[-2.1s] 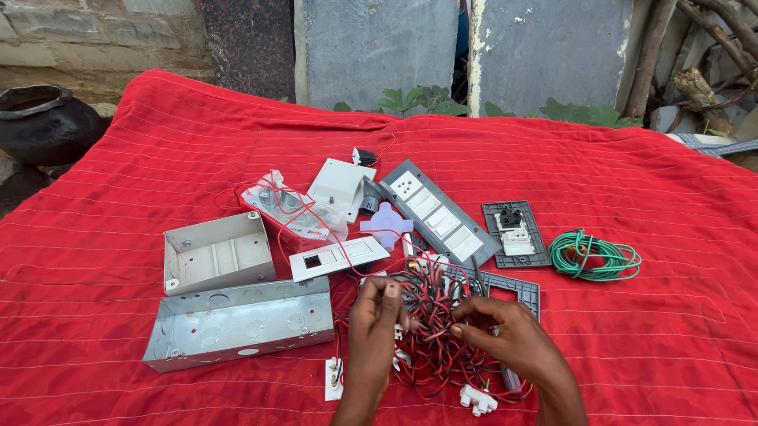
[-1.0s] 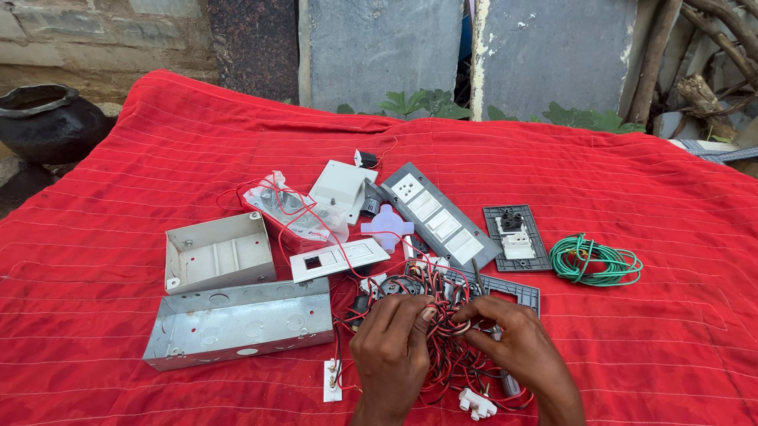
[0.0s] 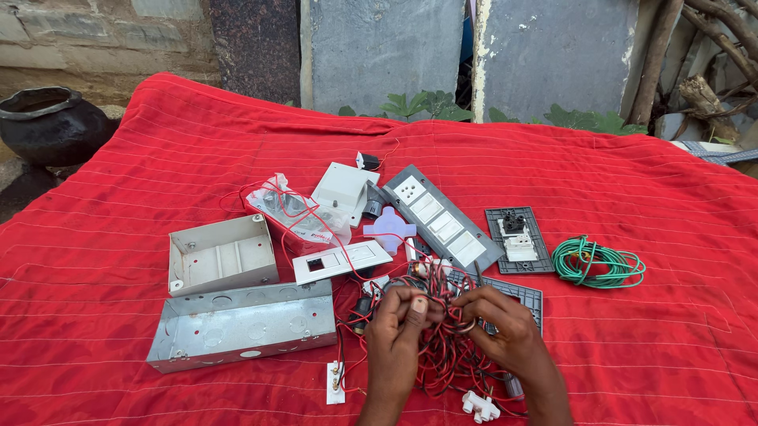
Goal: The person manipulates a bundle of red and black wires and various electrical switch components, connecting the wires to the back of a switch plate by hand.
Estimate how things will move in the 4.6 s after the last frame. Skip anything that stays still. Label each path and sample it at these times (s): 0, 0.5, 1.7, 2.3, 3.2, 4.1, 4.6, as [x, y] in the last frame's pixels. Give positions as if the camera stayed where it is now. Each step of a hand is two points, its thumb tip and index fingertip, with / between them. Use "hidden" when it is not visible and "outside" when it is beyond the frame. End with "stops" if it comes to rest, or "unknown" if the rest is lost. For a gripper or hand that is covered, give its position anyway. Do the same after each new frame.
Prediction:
tangled bundle of red and black wires: [445, 335] [452, 326] [431, 297] [432, 316] [436, 321] [473, 338] [494, 353]
left hand: [419, 300]/[423, 300] [322, 281]/[338, 278] [400, 313]/[401, 278] [418, 326]/[420, 281] [393, 291]/[393, 290] [457, 342]/[454, 317] [429, 367]/[429, 348]
right hand: [465, 322]/[467, 317] [491, 301]/[488, 296] [520, 301]/[512, 291] [444, 330]/[456, 302] [445, 356]/[462, 353] [525, 296]/[524, 291] [571, 287]/[570, 280]

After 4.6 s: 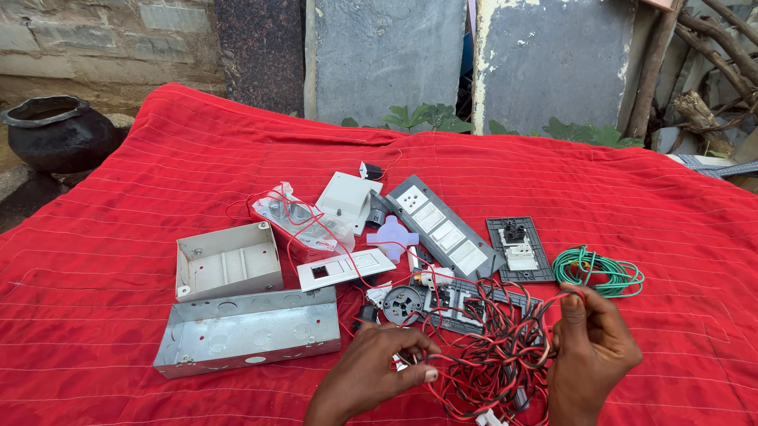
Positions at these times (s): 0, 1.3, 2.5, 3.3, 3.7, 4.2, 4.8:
tangled bundle of red and black wires: [495, 359] [466, 340] [444, 316] [445, 321] [453, 335] [460, 339] [448, 336]
left hand: [431, 373]/[431, 354] [450, 342]/[443, 298] [425, 315]/[420, 280] [414, 314]/[421, 277] [409, 332]/[430, 287] [428, 338]/[446, 286] [429, 326]/[420, 286]
right hand: [570, 294]/[569, 287] [526, 324]/[548, 273] [466, 303]/[462, 295] [458, 308]/[457, 296] [493, 295]/[487, 290] [485, 300]/[479, 293] [617, 293]/[615, 279]

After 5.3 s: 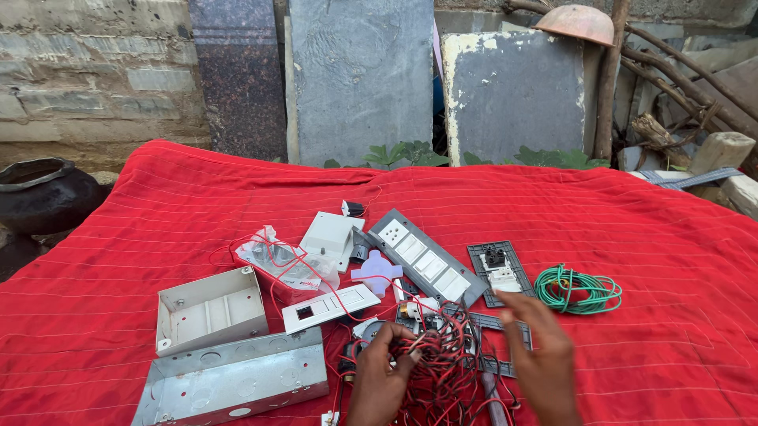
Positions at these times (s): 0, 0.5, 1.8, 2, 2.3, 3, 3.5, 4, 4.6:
tangled bundle of red and black wires: [441, 369] [418, 381] [436, 385] [433, 389] [431, 385] [430, 387] [436, 398] [450, 389] [429, 363]
left hand: [419, 355]/[413, 344] [407, 366]/[400, 365] [411, 373]/[414, 372] [400, 378]/[399, 375] [398, 371]/[403, 369] [395, 413]/[410, 398] outside outside/[437, 377] [413, 351]/[400, 345]
right hand: [506, 314]/[502, 292] [436, 365]/[425, 342] [465, 337]/[463, 337] [584, 304]/[588, 314] [533, 312]/[558, 289] [561, 306]/[572, 291] [455, 352]/[439, 334] [530, 309]/[532, 303] [545, 311]/[551, 292]

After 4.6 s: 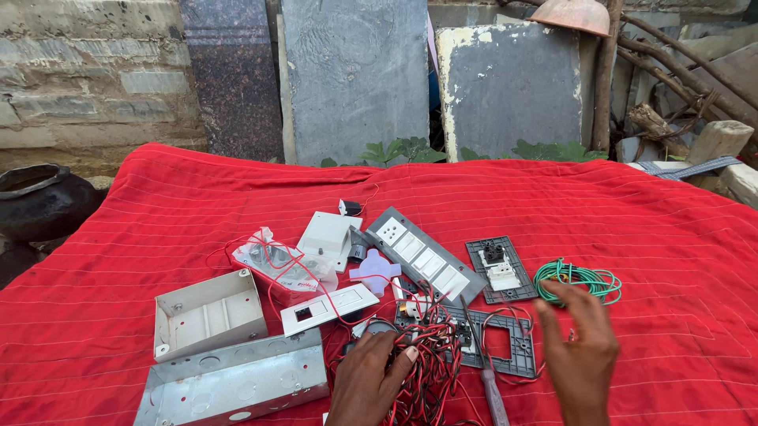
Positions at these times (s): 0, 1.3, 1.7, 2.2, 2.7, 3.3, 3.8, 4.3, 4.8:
tangled bundle of red and black wires: [426, 361] [423, 358] [398, 339] [380, 336] [407, 325] [393, 332] [393, 345] [329, 340] [374, 340]
left hand: [411, 349]/[398, 343] [408, 333]/[398, 328] [373, 329]/[363, 319] [339, 321]/[331, 316] [393, 334]/[386, 323] [373, 328]/[364, 322] [356, 324]/[345, 322] [283, 319]/[277, 321] [355, 324]/[344, 322]
right hand: [542, 306]/[548, 286] [433, 343]/[439, 330] [442, 370]/[436, 352] [438, 393]/[434, 389] [423, 351]/[429, 334] [447, 350]/[449, 338] [463, 377]/[476, 378] [560, 308]/[549, 323] [492, 339]/[483, 290]

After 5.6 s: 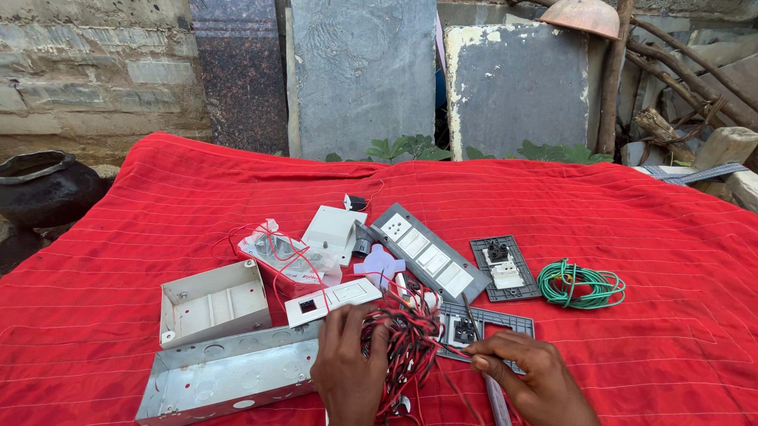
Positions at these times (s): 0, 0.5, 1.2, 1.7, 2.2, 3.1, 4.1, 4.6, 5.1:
tangled bundle of red and black wires: [400, 341] [409, 361] [401, 358] [408, 363] [406, 351] [354, 348] [354, 333] [299, 329] [284, 337]
left hand: [383, 323]/[369, 306] [414, 368]/[416, 335] [387, 334]/[383, 326] [396, 336]/[392, 342] [388, 328]/[378, 328] [306, 310]/[315, 313] [286, 317]/[301, 307] [233, 328]/[234, 320] [217, 335]/[225, 322]
right hand: [475, 358]/[469, 346] [454, 355]/[452, 344] [465, 335]/[464, 325] [474, 334]/[478, 328] [440, 352]/[433, 335] [667, 308]/[658, 297] [465, 311]/[469, 303] [601, 302]/[597, 297] [701, 330]/[720, 327]

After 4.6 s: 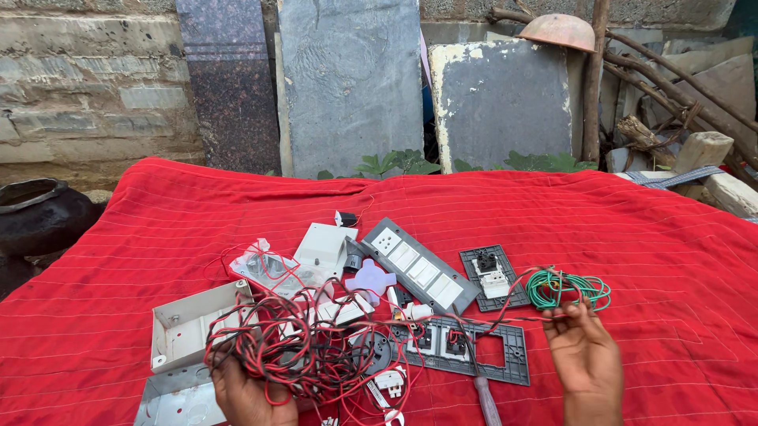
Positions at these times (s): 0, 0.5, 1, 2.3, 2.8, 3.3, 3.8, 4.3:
tangled bundle of red and black wires: [290, 347] [274, 355] [238, 368] [350, 358] [337, 367] [343, 369] [330, 373] [336, 379]
left hand: [224, 349]/[224, 341] [208, 357]/[216, 343] [165, 377]/[158, 373] [372, 345]/[329, 318] [421, 349]/[420, 346] [484, 386]/[446, 316] [413, 351]/[416, 340] [486, 385]/[485, 377]
right hand: [585, 306]/[581, 301] [680, 329]/[697, 325] [692, 341]/[715, 336] [536, 320]/[528, 306] [495, 338]/[483, 328] [530, 316]/[510, 314] [672, 335]/[657, 327] [465, 349]/[457, 325]

